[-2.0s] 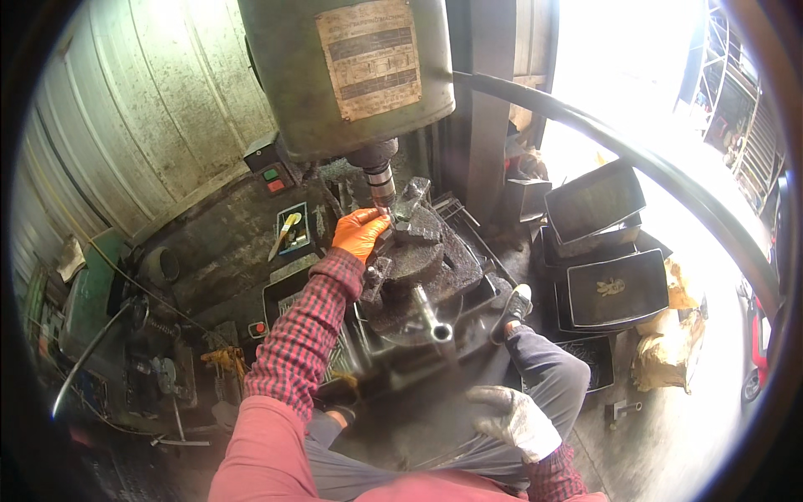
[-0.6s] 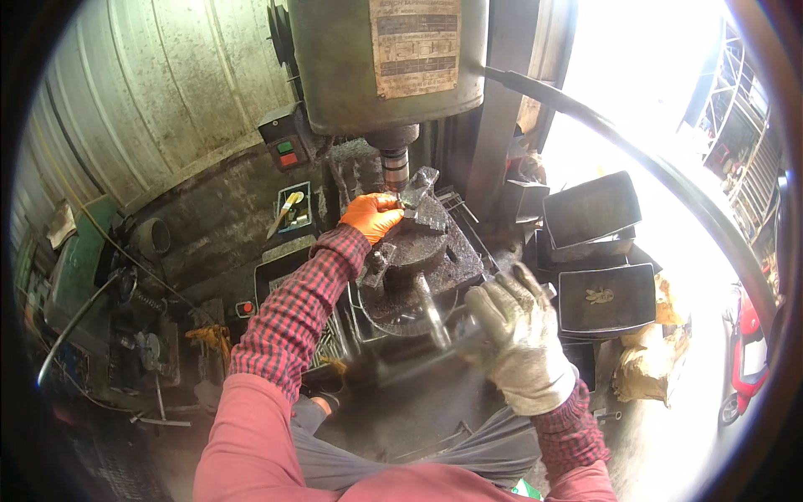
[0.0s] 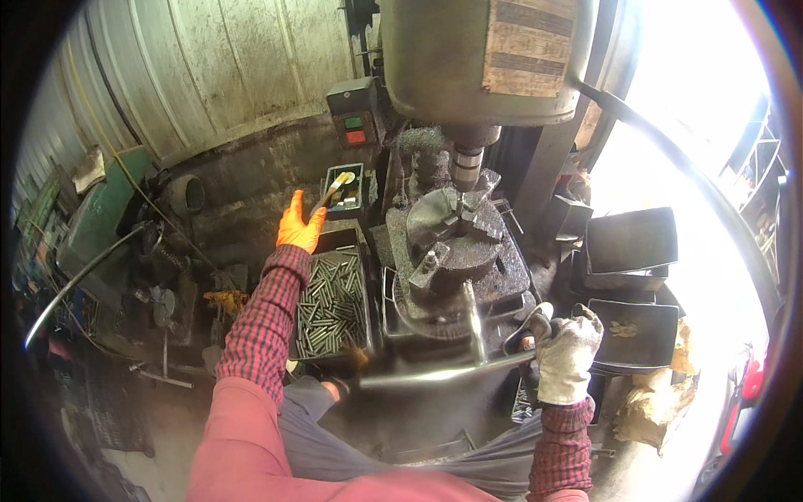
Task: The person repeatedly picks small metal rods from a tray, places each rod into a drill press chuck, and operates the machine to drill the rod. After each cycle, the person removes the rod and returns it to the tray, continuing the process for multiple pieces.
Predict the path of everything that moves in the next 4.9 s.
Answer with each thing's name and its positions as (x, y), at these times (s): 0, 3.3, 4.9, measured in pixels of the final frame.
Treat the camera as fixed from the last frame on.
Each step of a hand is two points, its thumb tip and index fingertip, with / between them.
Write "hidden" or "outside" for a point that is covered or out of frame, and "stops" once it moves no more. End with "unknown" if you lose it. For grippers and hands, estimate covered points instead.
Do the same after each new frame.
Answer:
long curved drill feed lever: (703, 188) (692, 255) (686, 252)
left hand: (321, 210)/(297, 192) (306, 287)/(296, 276) (306, 288)/(295, 274)

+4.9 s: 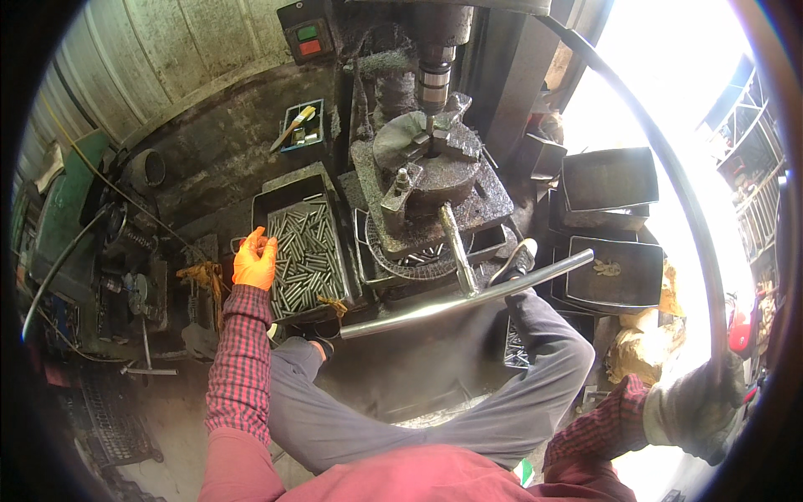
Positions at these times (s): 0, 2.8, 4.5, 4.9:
long curved drill feed lever: (678, 176) hidden hidden (725, 122)
air blow gun with orange hose: (333, 305) (333, 299) (301, 188) (293, 265)
left hand: (273, 241)/(262, 228) (347, 304)/(327, 283) (313, 209)/(309, 185) (308, 270)/(286, 259)

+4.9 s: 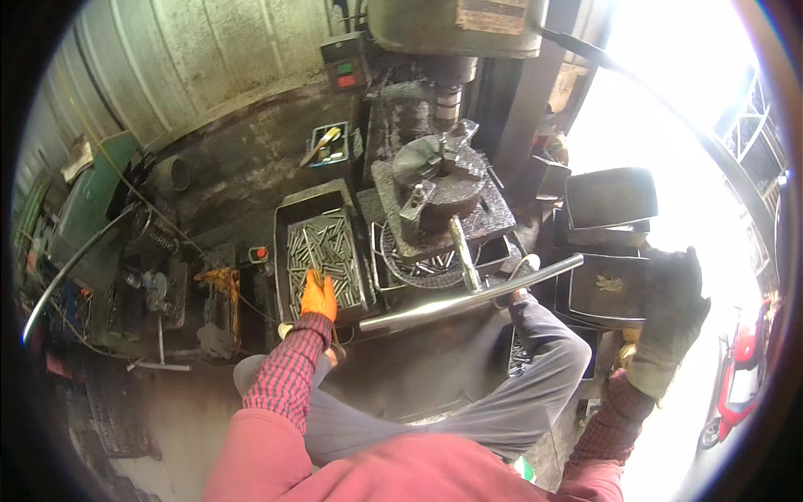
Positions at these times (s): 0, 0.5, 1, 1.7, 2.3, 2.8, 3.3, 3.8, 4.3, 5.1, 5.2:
T-handle chuck key: (476, 296) (476, 296) (476, 296) (476, 296) (476, 296) (475, 296) (470, 295) (483, 279) (472, 297) (477, 287) (477, 287)
air blow gun with orange hose: (314, 271) (395, 222) (413, 198) (389, 207) (319, 262) (327, 290) (334, 315) stops
small metal rod: (442, 148) (442, 148) (442, 148) (442, 148) (442, 148) (442, 148) (442, 148) (441, 149) (440, 144) (373, 155) (363, 164)
left hand: (327, 276)/(307, 265) (399, 237)/(386, 219) (413, 210)/(402, 204) (398, 220)/(390, 236) (337, 269)/(310, 256) (381, 323)/(357, 276) (432, 321)/(435, 297) (436, 164)/(422, 151) (442, 158)/(435, 155) (355, 149)/(367, 151) (342, 159)/(355, 160)
right hand: (706, 288)/(689, 249) (663, 278)/(641, 247) (673, 289)/(650, 258) (669, 292)/(647, 264) (654, 301)/(631, 277) (600, 258)/(580, 247) (565, 215)/(536, 227) (548, 226)/(528, 221) (464, 308)/(476, 278) (506, 365)/(508, 334) (507, 365)/(508, 335)

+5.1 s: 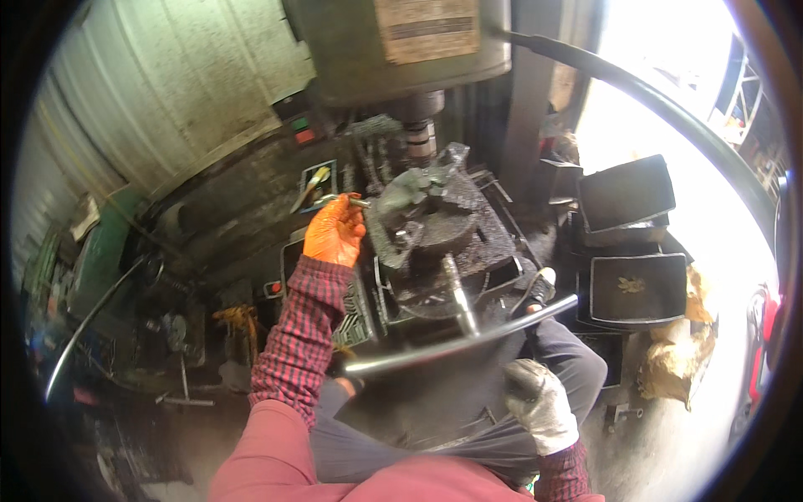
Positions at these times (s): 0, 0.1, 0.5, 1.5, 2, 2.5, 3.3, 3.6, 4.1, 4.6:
small metal rod: (354, 202) (344, 212) (317, 229) hidden hidden hidden hidden hidden hidden hidden
small metal rod: hidden hidden hidden hidden (322, 262) (416, 176) (426, 178) (428, 178) stops
left hand: (338, 194)/(351, 194) (326, 206)/(340, 205) (308, 231)/(319, 231) (323, 310)/(319, 307) (330, 270)/(333, 264) (421, 179)/(422, 179) (429, 189)/(424, 185) (428, 191)/(424, 187) (428, 190)/(424, 184) (300, 196)/(283, 187)
right hand: (510, 401)/(511, 370) (511, 401)/(511, 371) (516, 401)/(514, 370) (505, 397)/(500, 372) (493, 397)/(492, 371) (517, 408)/(518, 383) (429, 398)/(435, 321) (449, 344)/(457, 311) (497, 325)/(521, 281) (526, 290)/(547, 298)

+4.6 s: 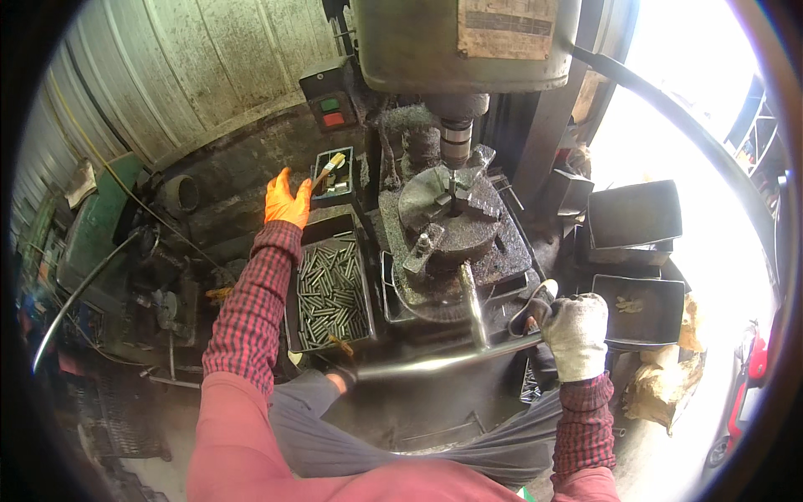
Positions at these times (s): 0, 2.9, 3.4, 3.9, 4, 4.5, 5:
long curved drill feed lever: (703, 144) hidden hidden (694, 234) (692, 235) (685, 240) (677, 248)
left hand: (311, 182)/(294, 170) (339, 287)/(322, 262) (346, 293)/(331, 269) stops

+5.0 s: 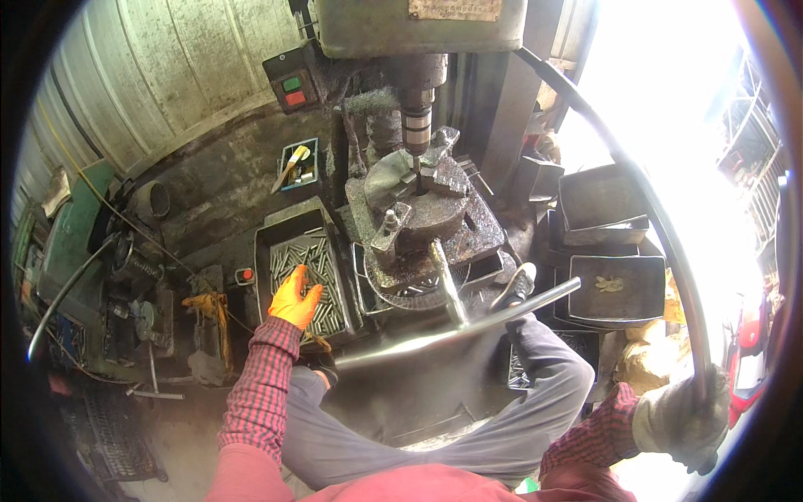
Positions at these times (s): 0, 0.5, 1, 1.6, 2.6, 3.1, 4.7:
T-handle chuck key: (463, 328) (463, 328) (463, 328) (463, 328) (463, 328) (463, 328) (451, 308)
long curved drill feed lever: (652, 201) (663, 205) (673, 203) (684, 193) (711, 182) (724, 176) (694, 145)
left hand: (318, 290)/(301, 266) (320, 287)/(302, 263) (319, 287)/(302, 263) (320, 286)/(302, 262) (321, 284)/(304, 260) (323, 285)/(305, 261) (417, 171)/(412, 170)
right hand: (720, 366)/(715, 397) (738, 366)/(737, 387) (744, 354)/(741, 383) (757, 336)/(753, 369) unknown

